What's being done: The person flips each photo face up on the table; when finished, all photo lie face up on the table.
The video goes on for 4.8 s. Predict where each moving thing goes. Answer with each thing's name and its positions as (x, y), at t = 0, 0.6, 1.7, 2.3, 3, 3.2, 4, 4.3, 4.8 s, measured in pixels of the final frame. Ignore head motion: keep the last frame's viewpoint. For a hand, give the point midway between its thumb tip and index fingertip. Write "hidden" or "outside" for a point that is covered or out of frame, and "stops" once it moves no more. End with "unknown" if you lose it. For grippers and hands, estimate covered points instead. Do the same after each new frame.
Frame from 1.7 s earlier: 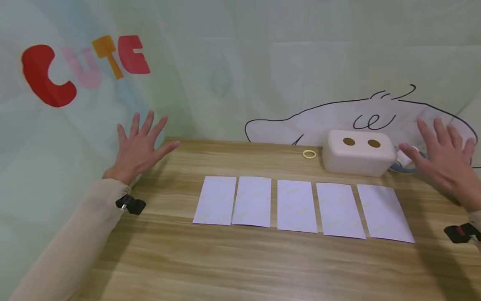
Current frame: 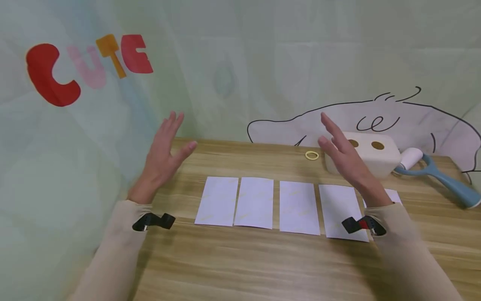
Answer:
blue group photo: (217, 201) (217, 201) (217, 201) (217, 201) (217, 201) (217, 201) (219, 199) (220, 195) (221, 191)
left hand: (181, 128) (192, 142) (205, 166) (212, 187) (214, 207) (214, 208) (215, 210) (213, 207) (211, 203)
right hand: (310, 126) (276, 143) (240, 167) (232, 178) (226, 190) stops

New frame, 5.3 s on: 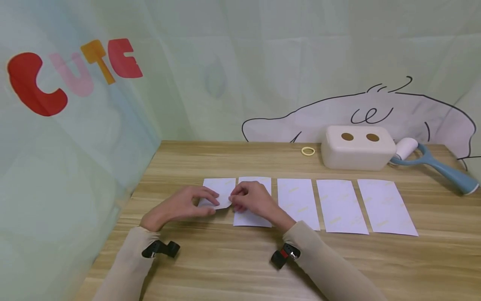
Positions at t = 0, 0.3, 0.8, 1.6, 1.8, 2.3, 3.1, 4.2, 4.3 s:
blue group photo: (217, 195) (217, 196) (215, 201) (213, 197) (213, 197) (211, 198) (213, 190) (209, 187) (209, 188)
left hand: (208, 208) (208, 208) (209, 212) (212, 193) (212, 190) (212, 188) (204, 184) (189, 179) (188, 179)
right hand: (222, 198) (221, 201) (220, 199) (218, 187) (218, 187) (212, 190) (210, 191) (216, 191) (217, 191)

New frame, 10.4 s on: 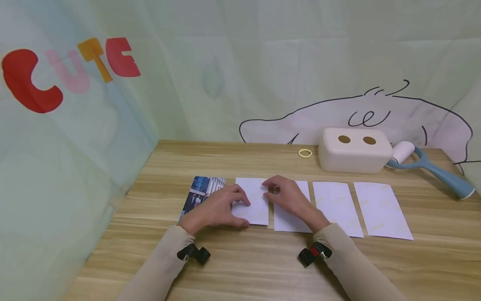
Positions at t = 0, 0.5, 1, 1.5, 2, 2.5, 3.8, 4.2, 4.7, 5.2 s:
family portrait photo: (251, 201) (251, 196) (251, 195) (251, 201) (249, 199) (245, 197) (242, 194) (245, 189) (245, 186) (247, 191)
left hand: (241, 214) (238, 209) (238, 208) (241, 215) (242, 199) (242, 191) (232, 184) (227, 181) (223, 178) (223, 186)
right hand: (255, 189) (259, 189) (258, 196) (256, 198) (254, 192) (249, 183) (238, 188) (244, 187) (252, 184) (254, 186)

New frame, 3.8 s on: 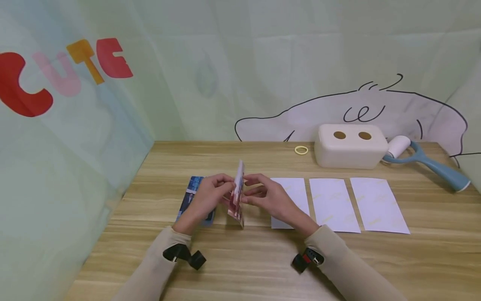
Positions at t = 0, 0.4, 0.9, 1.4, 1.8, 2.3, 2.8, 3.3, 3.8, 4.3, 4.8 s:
left hand: (228, 184) (223, 180) (218, 178) (219, 185) (221, 191) (221, 195) (220, 197) (219, 199) (224, 193) (249, 192) (268, 199)
right hand: (234, 188) (240, 186) (248, 183) (250, 185) (249, 189) (248, 193) (247, 195) (246, 197) (250, 187) (265, 182) (281, 181)

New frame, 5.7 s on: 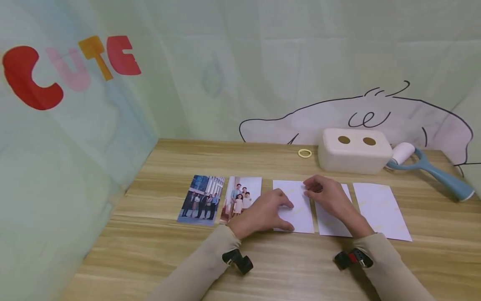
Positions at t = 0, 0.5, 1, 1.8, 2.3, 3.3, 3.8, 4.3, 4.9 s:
pink and purple photo: (292, 206) (292, 206) (293, 205) (294, 201) (293, 199) (291, 200) (286, 201) (282, 204) (285, 199)
left hand: (283, 217) (284, 219) (284, 218) (282, 215) (282, 215) (283, 204) (283, 195) (278, 189) (272, 186)
right hand: (295, 189) (296, 188) (295, 187) (298, 197) (297, 200) (295, 189) (286, 189) (279, 189) (277, 188)

